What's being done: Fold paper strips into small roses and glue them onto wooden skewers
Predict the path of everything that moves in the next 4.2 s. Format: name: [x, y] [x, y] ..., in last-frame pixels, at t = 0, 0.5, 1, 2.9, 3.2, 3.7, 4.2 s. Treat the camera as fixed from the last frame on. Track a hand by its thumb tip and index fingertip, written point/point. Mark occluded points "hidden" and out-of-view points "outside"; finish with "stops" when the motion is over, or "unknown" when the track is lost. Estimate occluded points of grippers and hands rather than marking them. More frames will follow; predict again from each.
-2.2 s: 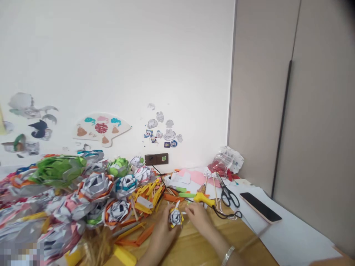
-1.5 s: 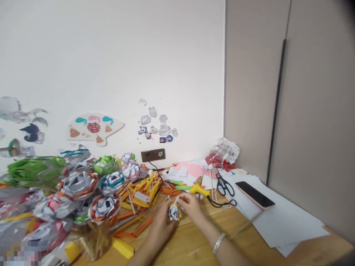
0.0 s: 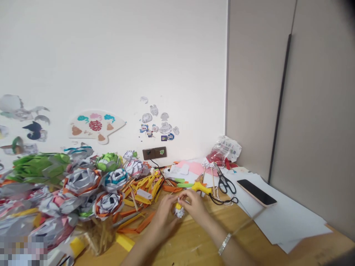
white and yellow paper rose: [179, 210] [183, 214] [179, 227] [176, 203] [172, 203] [172, 207] [174, 209]
left hand: [177, 217]/[180, 199] [178, 210]/[178, 205] [179, 214]/[174, 214] [177, 219]/[173, 191] [174, 214]/[172, 198] [171, 211]/[172, 198] [173, 211]/[172, 202]
right hand: [180, 201]/[179, 200] [178, 200]/[182, 200] [176, 216]/[178, 213] unknown

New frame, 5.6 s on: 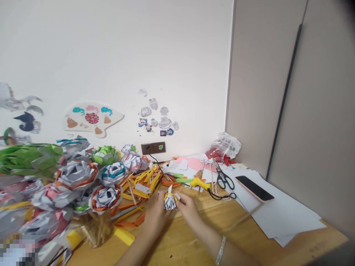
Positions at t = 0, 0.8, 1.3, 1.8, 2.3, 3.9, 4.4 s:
white and yellow paper rose: [170, 202] [167, 199] [167, 201] [167, 200] [163, 197] [157, 195] [157, 195]
yellow hot glue gun: [199, 183] [199, 183] [199, 183] [199, 183] [197, 172] [179, 196] [178, 197]
left hand: [169, 204]/[169, 197] [165, 202]/[166, 195] [172, 204]/[172, 195] [171, 203]/[169, 195] [167, 199]/[163, 193] [158, 197]/[153, 189] [158, 197]/[153, 189]
right hand: [174, 199]/[171, 193] [174, 203]/[172, 186] [175, 197]/[174, 191] [187, 187]/[184, 182] [201, 178]/[201, 174] [180, 201]/[177, 198] [180, 202]/[178, 202]

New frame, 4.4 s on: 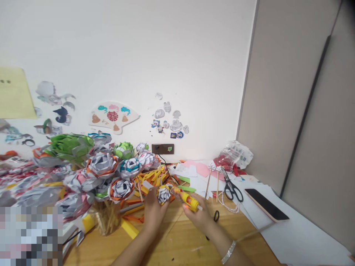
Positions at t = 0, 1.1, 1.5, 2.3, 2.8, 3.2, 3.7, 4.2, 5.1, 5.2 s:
white and yellow paper rose: [164, 194] [162, 193] [162, 193] [163, 193] [163, 193] [160, 192] [166, 195] [176, 204] stops
left hand: [164, 196]/[161, 188] [164, 195]/[159, 187] [163, 193]/[158, 186] [163, 194]/[159, 186] [163, 195]/[159, 186] [162, 192]/[156, 185] [168, 196]/[164, 187] [185, 208]/[181, 200] stops
right hand: [185, 205]/[183, 204] [184, 205]/[183, 205] [184, 206]/[182, 208] [185, 205]/[185, 209] [184, 205]/[185, 209] [184, 205]/[186, 209] [190, 206]/[191, 199] [185, 198]/[182, 197] [185, 198]/[181, 200] [185, 199]/[181, 201]

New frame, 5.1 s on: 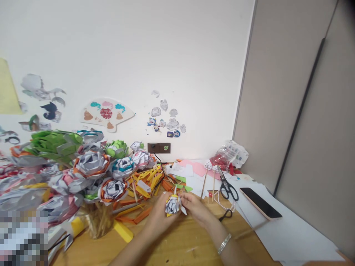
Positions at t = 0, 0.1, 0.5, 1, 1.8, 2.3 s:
left hand: [180, 208]/[177, 203] [180, 209]/[177, 203] [177, 208]/[175, 201] [176, 208]/[174, 201] [171, 204]/[169, 199] [171, 205]/[170, 199]

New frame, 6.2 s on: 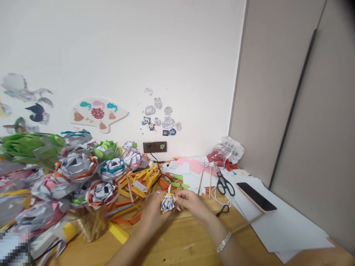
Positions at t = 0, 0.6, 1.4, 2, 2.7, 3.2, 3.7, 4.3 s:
white and yellow paper rose: [168, 202] [169, 203] [173, 209] [171, 222] [172, 226] [174, 228] [173, 198] [171, 205]
left hand: [173, 205]/[171, 200] [172, 208]/[172, 196] [178, 218]/[178, 201] [174, 206]/[171, 207] [176, 211]/[169, 212] [175, 214]/[173, 216] [177, 210]/[168, 181] [174, 211]/[174, 185]
right hand: [175, 198]/[177, 202] [185, 192]/[184, 192] [176, 198]/[177, 199] [172, 209]/[174, 209] [173, 213]/[175, 211] [176, 214]/[177, 214] [177, 189]/[181, 194] [174, 198]/[179, 197]

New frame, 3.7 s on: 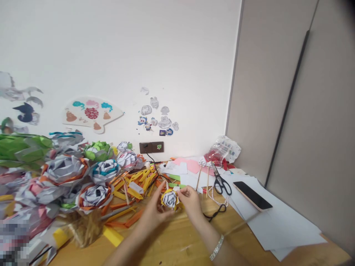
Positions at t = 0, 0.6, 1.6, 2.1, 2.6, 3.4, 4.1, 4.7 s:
white and yellow paper rose: [170, 199] [168, 206] [165, 203] [161, 198] [162, 198] [154, 192] stops
yellow hot glue gun: [173, 198] [173, 198] [173, 198] [173, 198] [173, 198] [179, 189] [170, 204] [171, 203]
left hand: [174, 212]/[165, 182] [171, 212]/[171, 186] [165, 206]/[166, 183] [160, 202]/[159, 179] [163, 201]/[160, 178] [158, 195]/[150, 185] [155, 193]/[148, 183] [154, 194]/[148, 182]
right hand: [174, 190]/[178, 194] [171, 199]/[176, 198] [173, 192]/[166, 193] [170, 196]/[165, 188] [175, 192]/[171, 184] [184, 196]/[184, 191] [172, 206]/[176, 204] [172, 206]/[178, 205]

